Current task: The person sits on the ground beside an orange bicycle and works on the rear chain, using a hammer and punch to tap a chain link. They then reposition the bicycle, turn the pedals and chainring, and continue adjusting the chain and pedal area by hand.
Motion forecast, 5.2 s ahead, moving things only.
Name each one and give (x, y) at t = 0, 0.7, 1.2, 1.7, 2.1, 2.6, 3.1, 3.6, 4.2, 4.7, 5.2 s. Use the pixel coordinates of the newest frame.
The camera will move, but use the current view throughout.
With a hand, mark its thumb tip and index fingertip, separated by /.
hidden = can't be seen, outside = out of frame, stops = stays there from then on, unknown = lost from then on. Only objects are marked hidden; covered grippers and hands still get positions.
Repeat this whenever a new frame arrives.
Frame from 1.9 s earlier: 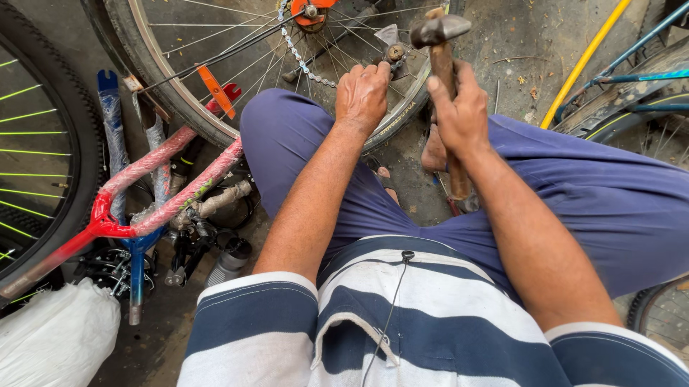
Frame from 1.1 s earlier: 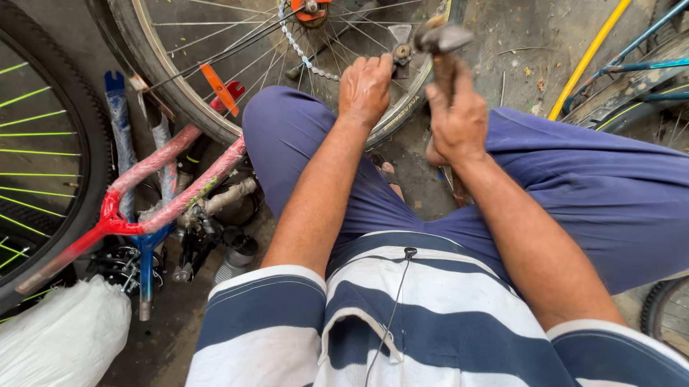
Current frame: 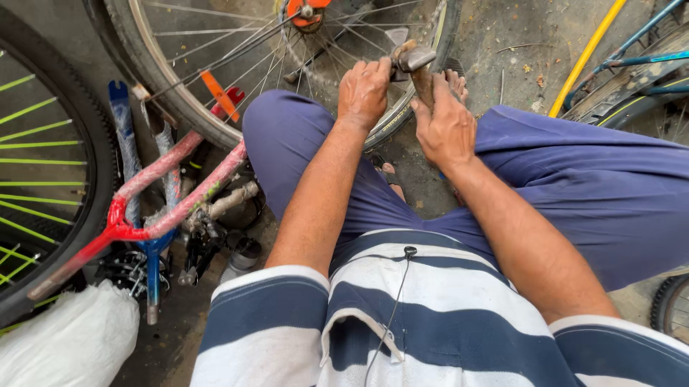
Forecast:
hammer with light wooden handle: (426, 91) (452, 78) (428, 89) (429, 88) (442, 113) (415, 95) (610, 17) (539, 71) (547, 63) (552, 69) (552, 69)
metal chain punch tool: (398, 45) (398, 45) (398, 45) (398, 45) (398, 45) (397, 58) (572, 28) hidden hidden hidden hidden
bicycle chain: (318, 77) (313, 74) (314, 72) (316, 72) (315, 73) (324, 79) (356, 56) (406, 47) (410, 55) (404, 49) (422, 71)
orange bicycle: (307, 11) (307, 11) (307, 11) (307, 11) (307, 11) (307, 11) (307, 11) (307, 11) (307, 11) (307, 11) outside
left hand: (378, 79)/(384, 71) (375, 74)/(380, 67) (377, 78)/(381, 69) (379, 82)/(383, 66) (375, 80)/(379, 74) (382, 73)/(383, 64) (415, 55)/(416, 43) (399, 82)/(401, 75) (395, 94)/(397, 82) (400, 95)/(405, 81) outside
right hand: (417, 96)/(439, 66) (429, 90)/(451, 60) (423, 85)/(443, 58) (421, 87)/(440, 63) (425, 93)/(441, 83) (399, 67)/(416, 59) (582, 49)/(620, 23) (509, 68)/(510, 59) (487, 78)/(505, 61) outside outside

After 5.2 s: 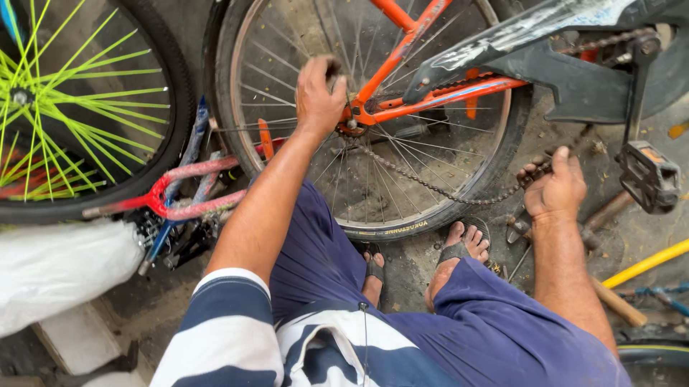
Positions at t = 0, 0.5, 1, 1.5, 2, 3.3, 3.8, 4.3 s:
bicycle chain: (463, 200) (458, 199) (438, 195) (439, 190) (460, 172) (445, 150) (470, 140) (475, 163)
orange bicycle: (415, 65) (397, 66) (414, 45) (407, 44) (394, 38) (411, 63) (401, 76) (401, 76)
left hand: (341, 77)/(335, 63) (375, 95)/(379, 59) (370, 88)/(364, 64) (343, 81)/(354, 71) (360, 68)/(344, 56) (350, 132)/(334, 130) (403, 168)/(393, 143) (436, 161)/(440, 148)
right hand: (565, 148)/(554, 151) (552, 156)/(544, 161) (537, 143)/(528, 143) (528, 151)/(522, 149) (537, 151)/(522, 155) (481, 168)/(490, 165) (478, 177)/(489, 161) (557, 180)/(553, 178)

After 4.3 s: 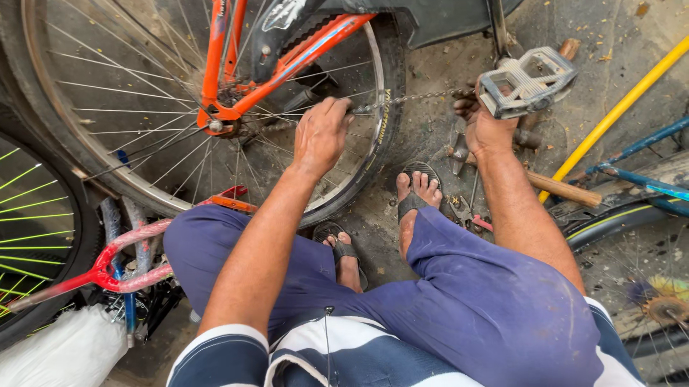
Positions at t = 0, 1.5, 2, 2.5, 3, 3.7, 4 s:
bicycle chain: (393, 101) (364, 122) (385, 126) (380, 133) (374, 137) stops
orange bicycle: (258, 48) (258, 48) (258, 48) outside outside outside outside
left hand: (349, 119)/(347, 103) (342, 134)/(342, 115) (354, 54)/(344, 32) outside outside outside outside
right hand: (482, 83)/(479, 81) (405, 131)/(418, 110) (456, 74)/(475, 67) (420, 67)/(417, 55) (435, 58)/(433, 50) (437, 45)/(436, 25) (437, 45)/(434, 28)

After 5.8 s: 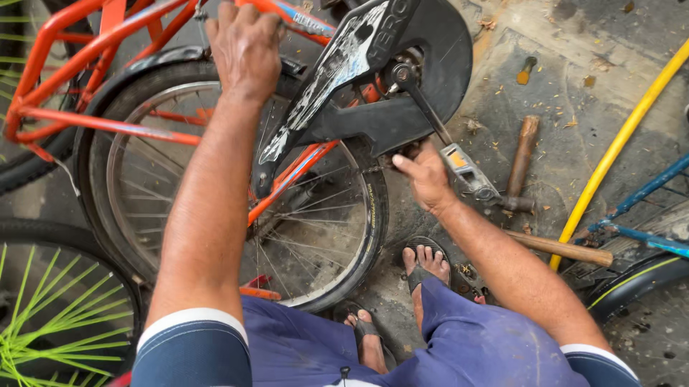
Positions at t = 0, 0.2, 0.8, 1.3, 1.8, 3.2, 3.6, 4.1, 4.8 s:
hammer with dark brown handle: (521, 164) (521, 164) (521, 164) (521, 164) (521, 164) (521, 164) (521, 164) (521, 164) (529, 204)
bicycle chain: (361, 172) (358, 186) (409, 192) (402, 201) (401, 205) (383, 198) (401, 186) (372, 224) (363, 242)
orange bicycle: (285, 118) (274, 132) (275, 152) (276, 169) (276, 169) (294, 135) (286, 148) (266, 189) (266, 189)
left hand: (276, 30)/(275, 20) (274, 63)/(273, 61) unknown
right hand: (398, 157)/(396, 138) (402, 166)/(398, 159) (441, 169)/(440, 166) (479, 166)/(454, 163) (437, 191)/(434, 181) (447, 168)/(445, 164) (480, 144)/(485, 140) (474, 184)/(468, 173) (492, 217)/(504, 193)

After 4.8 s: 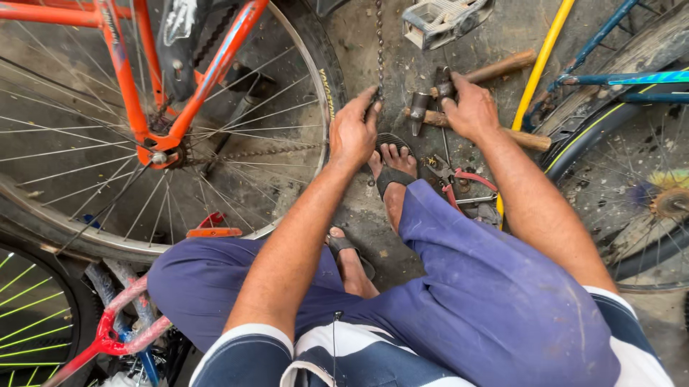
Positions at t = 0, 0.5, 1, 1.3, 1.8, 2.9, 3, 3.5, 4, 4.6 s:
hammer with light wooden handle: (479, 128) (479, 128) (479, 128) (479, 128) (479, 128) (479, 128) (479, 128) (479, 128) (443, 171) (433, 143)
hammer with dark brown handle: (482, 74) (482, 80) (417, 86) (413, 81) (400, 83) (373, 128) (373, 127) (371, 125) (365, 99) (365, 99)
left hand: (377, 104)/(373, 87) (375, 107)/(374, 91) (379, 100)/(375, 94) (379, 99)/(377, 100) (377, 101)/(372, 107) (365, 125)/(360, 114) (362, 124)/(360, 119) (364, 118)/(362, 117) (370, 106)/(367, 104) (363, 106)/(361, 105)
right hand: (446, 101)/(456, 72) (452, 86)/(462, 72) (397, 98)/(399, 84) (400, 94)/(397, 75) (389, 97)/(385, 74) (371, 139)/(374, 130) (369, 136)/(374, 126) (371, 135)/(372, 120) (408, 124)/(400, 102) (380, 104)/(377, 90)

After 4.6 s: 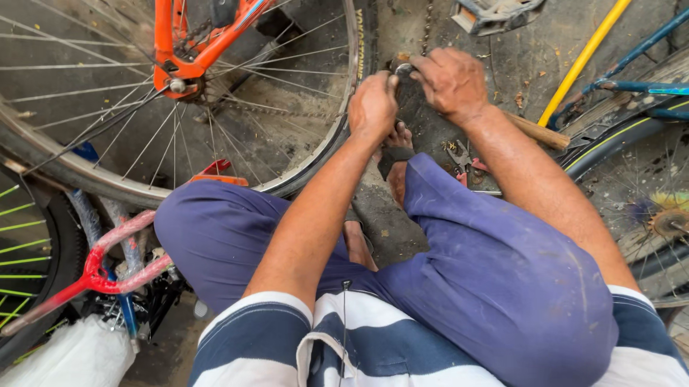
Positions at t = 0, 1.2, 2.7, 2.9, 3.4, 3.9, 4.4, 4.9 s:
hammer with light wooden handle: (490, 110) (431, 93) (434, 96) (460, 100) (427, 120) (442, 118) (426, 116) (428, 111)
right hand: (414, 77)/(414, 62) (447, 113)/(460, 89) (450, 115)/(466, 81) (470, 113)/(481, 87) (446, 122)/(452, 92) (451, 115)/(455, 82) (443, 116)/(452, 85) (447, 119)/(456, 85)

